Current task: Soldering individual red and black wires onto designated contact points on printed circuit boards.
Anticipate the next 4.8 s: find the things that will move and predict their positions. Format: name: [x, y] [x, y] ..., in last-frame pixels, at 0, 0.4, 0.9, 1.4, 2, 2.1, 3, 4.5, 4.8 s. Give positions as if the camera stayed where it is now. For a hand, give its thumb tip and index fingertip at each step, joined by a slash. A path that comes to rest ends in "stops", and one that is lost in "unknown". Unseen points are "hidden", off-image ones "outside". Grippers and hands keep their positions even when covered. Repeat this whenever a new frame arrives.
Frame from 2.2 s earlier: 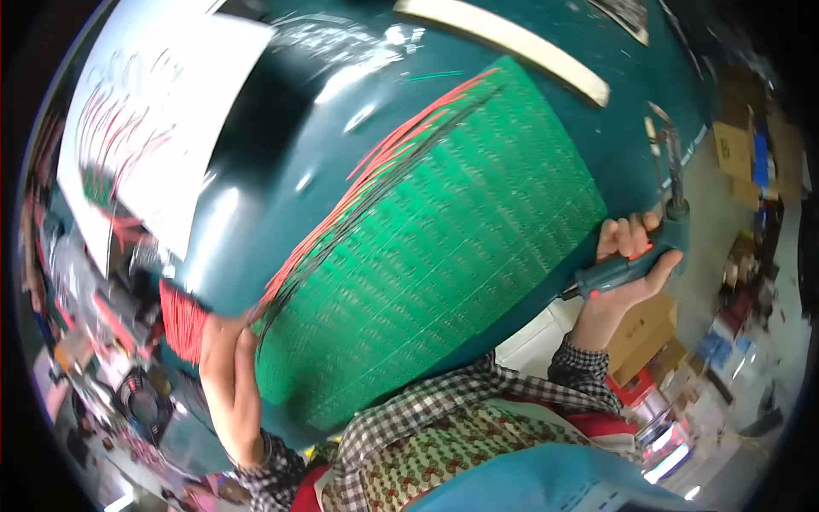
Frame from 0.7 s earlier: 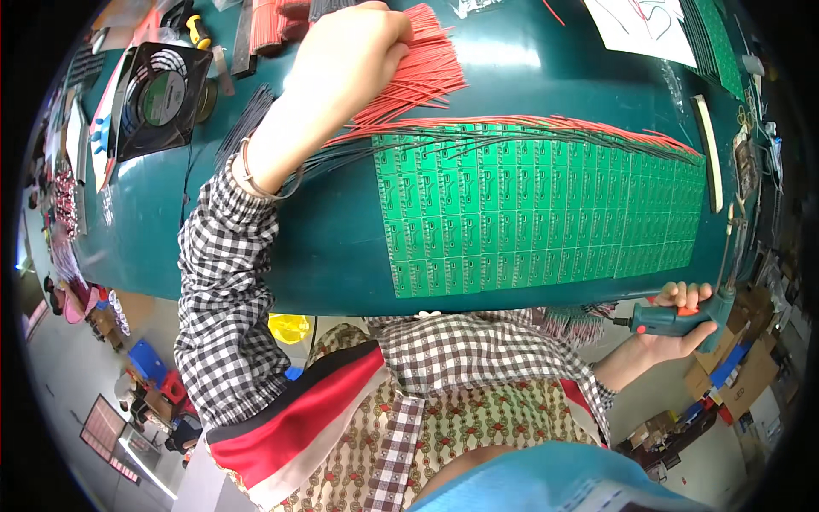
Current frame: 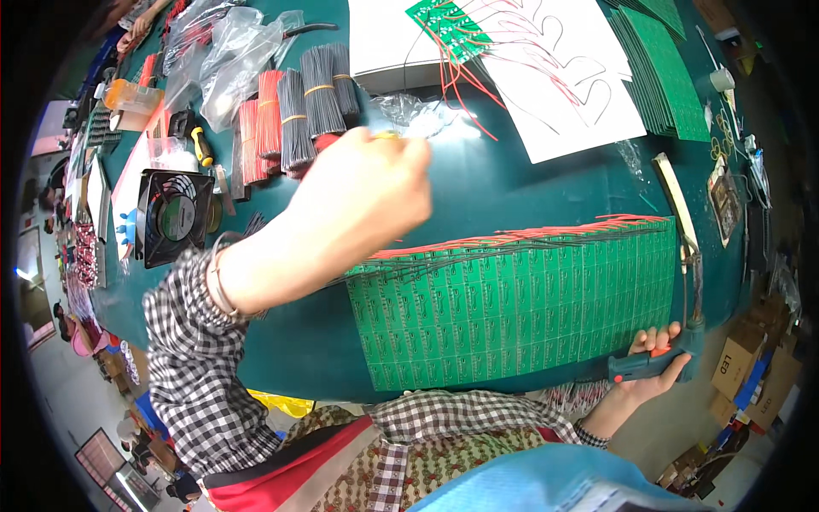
teal soldering gun: [678, 352] [676, 361] [666, 355] [594, 362] [606, 317] [607, 318] [599, 324] [569, 357] [570, 354]
green circuit board panel: [518, 311] [518, 311] [518, 311] [518, 311] [510, 306] [508, 305] [493, 310] [503, 300] [506, 301]
small bunch of red wires: hidden hidden [370, 293] [374, 303] [454, 219] [442, 223] [413, 253] [364, 284] [368, 280]
left hand: [391, 193]/[391, 179] [415, 216]/[419, 196] [344, 304]/[366, 287] [358, 312]/[376, 299] [447, 238]/[452, 221] [445, 246]/[443, 208] [430, 265]/[431, 249] [360, 296]/[365, 272] [364, 291]/[370, 271]
right hand: [687, 357]/[673, 329] [687, 369]/[672, 339] [661, 388]/[643, 332] [576, 399]/[567, 344] [622, 344]/[584, 308] [622, 347]/[586, 312] [616, 347]/[579, 315] [550, 399]/[543, 345] [552, 395]/[543, 341]

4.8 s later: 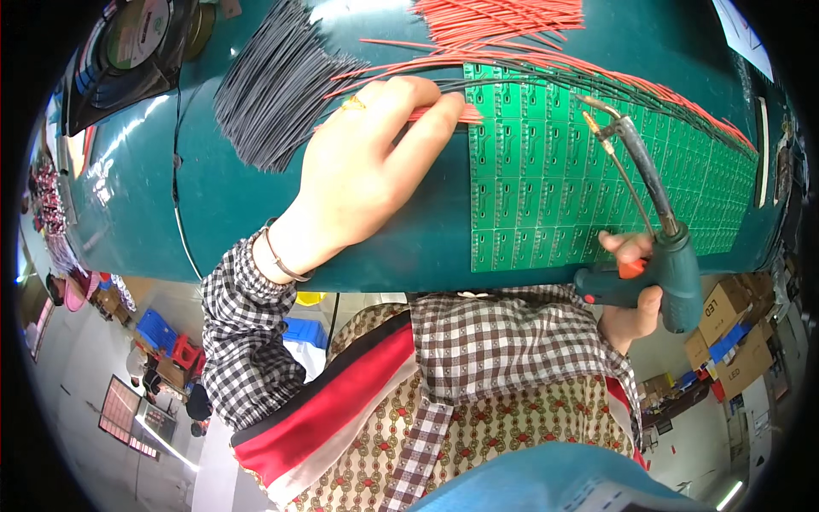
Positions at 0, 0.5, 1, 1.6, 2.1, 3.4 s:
teal soldering gun: [673, 259] [672, 242] [662, 243] [663, 241] [688, 247] [631, 261]
small bunch of red wires: [445, 114] [422, 116] [423, 133] [411, 139] [435, 117] [446, 115]
left hand: [433, 131]/[453, 100] [435, 137]/[433, 90] [416, 128]/[432, 101] [385, 149]/[420, 108] [403, 131]/[426, 101] [450, 126]/[465, 105]
right hand: [654, 303]/[638, 235] [674, 267]/[648, 212] [657, 273]/[631, 228] [662, 272]/[633, 225] [677, 294]/[651, 223] [596, 302]/[592, 231]

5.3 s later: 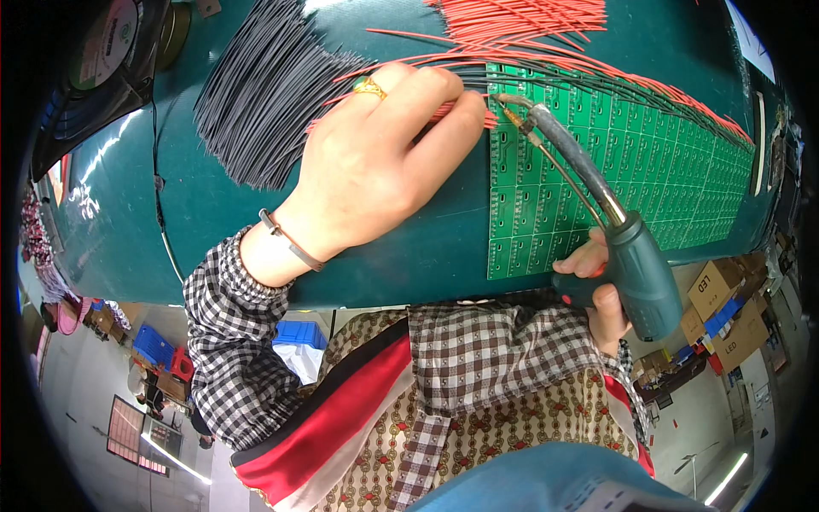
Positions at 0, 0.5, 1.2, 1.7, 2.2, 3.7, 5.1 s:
teal soldering gun: hidden [640, 253] [631, 247] [664, 268] [738, 272] [636, 251] [653, 258]
left hand: [445, 127]/[469, 105] [438, 121]/[471, 99] [438, 124]/[467, 104] [446, 125]/[464, 106] [426, 116]/[448, 98] [463, 124]/[489, 99] [456, 130]/[484, 96]

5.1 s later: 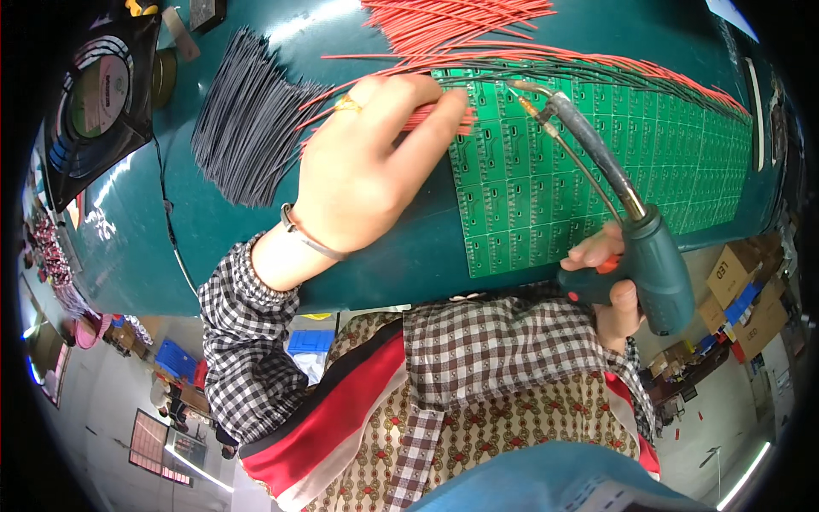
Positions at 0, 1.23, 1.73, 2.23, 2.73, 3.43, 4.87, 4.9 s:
small bunch of red wires: [426, 119] [446, 116] [447, 119] [445, 118] [443, 117] [459, 114] [460, 122] [460, 122]
left hand: [434, 134]/[454, 98] [450, 123]/[479, 97] [450, 125]/[479, 99] unknown
right hand: [623, 290]/[604, 216] [611, 290]/[598, 218] [608, 287]/[596, 217] [603, 292]/[597, 222] [627, 289]/[607, 218] [635, 289]/[614, 214] [607, 293]/[594, 225] [608, 295]/[595, 226]

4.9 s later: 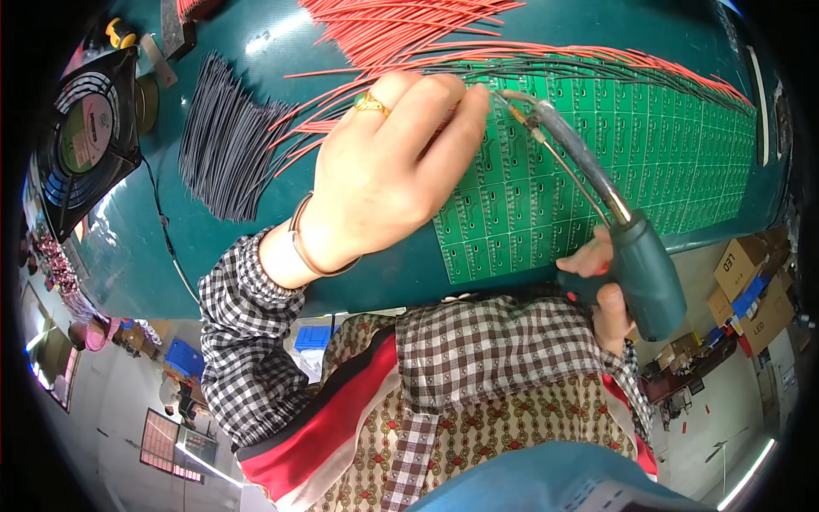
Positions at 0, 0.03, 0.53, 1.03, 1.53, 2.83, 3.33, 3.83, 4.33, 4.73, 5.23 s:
teal soldering gun: [636, 247] [638, 251] [656, 244] [668, 247] [671, 240] [661, 248] [644, 245] [641, 240] [640, 239] [646, 247] [661, 238]
small bunch of red wires: [447, 123] [446, 123] [437, 110] [465, 97] [320, 157] [445, 108] [450, 106] [458, 106] stops
left hand: [436, 123]/[480, 93] [436, 124]/[479, 92] [438, 118]/[475, 89] [430, 105]/[486, 51] [373, 125]/[333, 69] [431, 116]/[470, 92] [449, 129]/[474, 94] [454, 125]/[483, 94] [455, 121]/[480, 96] stops
right hand: [603, 296]/[592, 223] [604, 298]/[593, 224] [632, 293]/[614, 218] [645, 300]/[628, 218] [651, 284]/[630, 208] [636, 293]/[617, 214] [616, 293]/[600, 218] [613, 285]/[598, 215] [609, 284]/[600, 214] [611, 296]/[601, 219] [642, 287]/[619, 212]

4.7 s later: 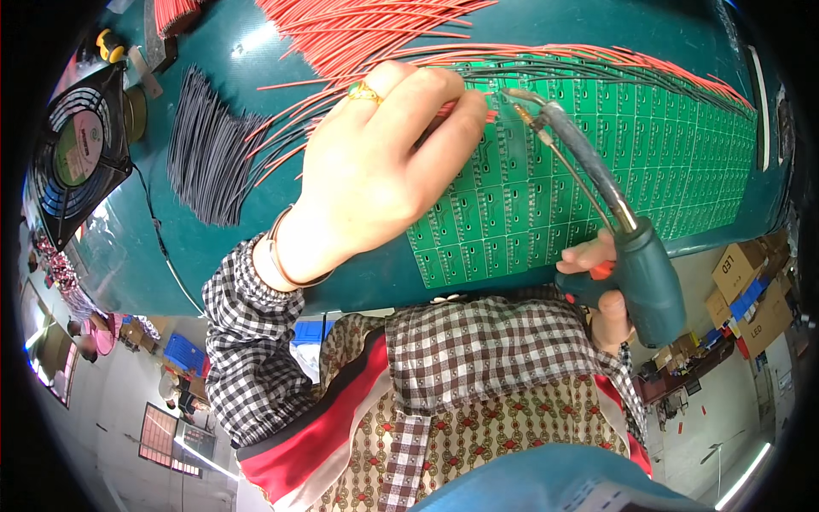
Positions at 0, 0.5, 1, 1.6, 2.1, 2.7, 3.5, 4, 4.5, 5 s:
teal soldering gun: [640, 255] [655, 246] [658, 251] [648, 255] [643, 253] [640, 250] [644, 254] [675, 256] [659, 251] [650, 253]
small bunch of red wires: [448, 110] [446, 108] [455, 105] [463, 110] [469, 108] [469, 107] [454, 107] [482, 100] [474, 105] [484, 106]
left hand: [447, 124]/[470, 103] [446, 122]/[471, 99] [462, 126]/[489, 85] [473, 119]/[496, 94] [469, 120]/[499, 92] [470, 117]/[497, 93] [458, 116]/[484, 91] [483, 118]/[516, 76] [478, 116]/[507, 87] [481, 118]/[515, 91]
right hand: [600, 305]/[595, 223] [633, 296]/[613, 217] [633, 292]/[619, 214] [617, 301]/[606, 223] [607, 296]/[599, 224] [607, 294]/[599, 222] [614, 299]/[602, 222] [655, 302]/[637, 222] [637, 294]/[618, 220] [623, 296]/[608, 223]

